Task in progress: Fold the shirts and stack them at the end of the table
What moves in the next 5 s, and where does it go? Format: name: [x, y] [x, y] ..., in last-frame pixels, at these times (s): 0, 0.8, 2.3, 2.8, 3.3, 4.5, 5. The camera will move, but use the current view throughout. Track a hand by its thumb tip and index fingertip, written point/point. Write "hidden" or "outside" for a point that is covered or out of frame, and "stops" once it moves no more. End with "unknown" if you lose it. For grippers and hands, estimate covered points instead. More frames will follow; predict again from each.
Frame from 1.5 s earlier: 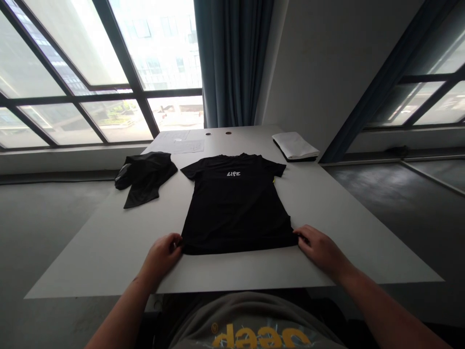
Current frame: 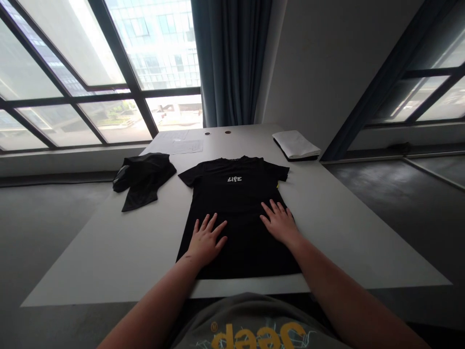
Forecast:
left hand: [224, 238]/[227, 222] [225, 232]/[224, 222] [271, 220]/[266, 205] [269, 225]/[263, 208] [269, 229]/[263, 212] [219, 184]/[213, 177] [209, 178]/[202, 174]
right hand: [261, 217]/[262, 204] [273, 215]/[274, 205] [292, 234]/[285, 222] [277, 239]/[271, 223] [273, 216]/[269, 207] [248, 175]/[251, 169] [245, 169]/[247, 164]

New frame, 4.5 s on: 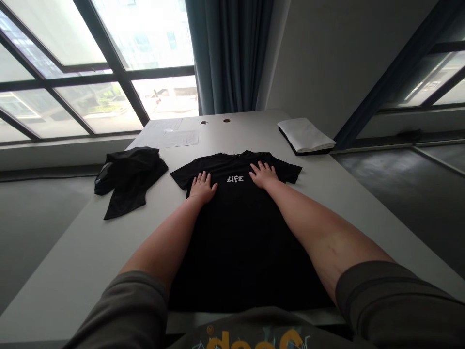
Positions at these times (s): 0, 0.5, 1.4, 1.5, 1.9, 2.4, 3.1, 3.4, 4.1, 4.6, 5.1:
left hand: [217, 184]/[210, 174] [205, 176]/[198, 170] [184, 184]/[179, 178] stops
right hand: [249, 172]/[253, 164] [246, 165]/[249, 158] [268, 163]/[272, 158] [275, 163]/[278, 158] [289, 167]/[300, 164] [293, 162]/[298, 153] [295, 162]/[297, 156] [299, 163]/[299, 158] [292, 162]/[291, 155] [288, 167]/[294, 152] [280, 165]/[283, 145]

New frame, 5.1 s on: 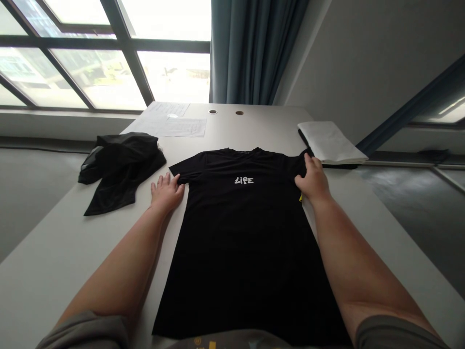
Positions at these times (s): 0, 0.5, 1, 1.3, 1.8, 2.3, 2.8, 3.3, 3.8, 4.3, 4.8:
right hand: [296, 175]/[304, 153] [270, 187]/[265, 173] [274, 175]/[277, 168] [267, 166]/[278, 159] [268, 160]/[274, 155] [259, 166]/[263, 160] [246, 159]/[256, 152] [244, 154]/[251, 149] [296, 202]/[291, 191] [292, 210]/[289, 199] [292, 210]/[289, 199]

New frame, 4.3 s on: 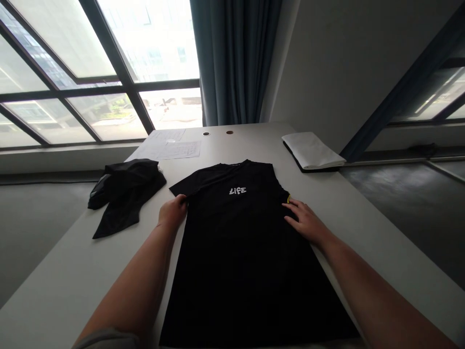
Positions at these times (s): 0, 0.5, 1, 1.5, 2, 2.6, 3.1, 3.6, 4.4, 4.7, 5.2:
black T-shirt with LIFE print: [241, 233] [242, 232] [243, 232] [242, 233] [241, 232] [236, 230] [232, 227] stops
left hand: [185, 202]/[187, 199] [185, 193]/[188, 190] [200, 192]/[201, 180] [212, 203]/[211, 191] [220, 194]/[213, 185] [213, 175]/[202, 170] [205, 171]/[198, 167] [208, 172]/[202, 167] [221, 242]/[220, 222] [197, 273]/[202, 248] [192, 274]/[198, 251]
right hand: [286, 216]/[282, 205] [286, 216]/[282, 205] [286, 216]/[281, 206] [286, 216]/[281, 206] [286, 216]/[281, 206] [285, 218]/[279, 206] [284, 218]/[277, 206] [264, 241]/[253, 222] [259, 256]/[248, 236] [256, 264]/[245, 242] [270, 275]/[265, 247]

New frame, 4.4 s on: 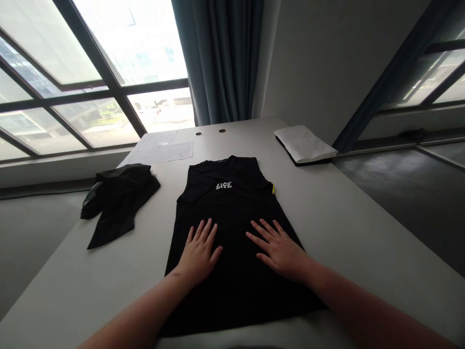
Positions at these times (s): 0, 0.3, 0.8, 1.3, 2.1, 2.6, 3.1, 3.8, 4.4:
left hand: [219, 242]/[217, 222] [197, 276]/[200, 250] [191, 277]/[195, 253] [173, 286]/[174, 260] [155, 300]/[155, 306] [164, 292]/[165, 281] [161, 293]/[166, 284] [183, 309]/[202, 282] [224, 286]/[229, 261]
right hand: [257, 254]/[246, 234] [255, 262]/[243, 240] [269, 272]/[263, 245] [288, 270]/[284, 243] [257, 223]/[253, 221] [188, 185]/[191, 185] [189, 178]/[190, 171] [210, 167]/[212, 169] [216, 176]/[217, 170]

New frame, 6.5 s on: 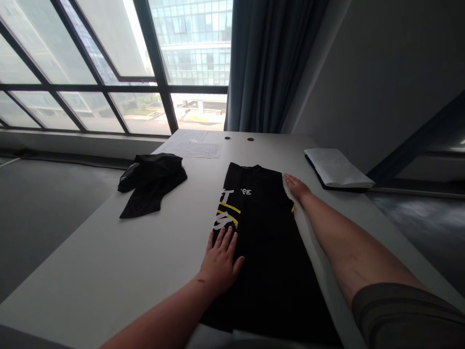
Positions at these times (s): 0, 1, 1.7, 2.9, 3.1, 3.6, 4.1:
black T-shirt with LIFE print: [257, 233] [260, 233] [242, 232] stops
left hand: [242, 257]/[238, 233] [312, 322]/[316, 318] [249, 333]/[256, 326] [238, 290]/[245, 263] [235, 287]/[242, 265] [223, 334]/[224, 312] [228, 306]/[231, 304]
right hand: [286, 179]/[283, 175] [281, 181]/[276, 176] [242, 174]/[243, 169] [242, 181]/[246, 174] [243, 227]/[239, 211] [249, 329]/[244, 307] [252, 318]/[248, 321]

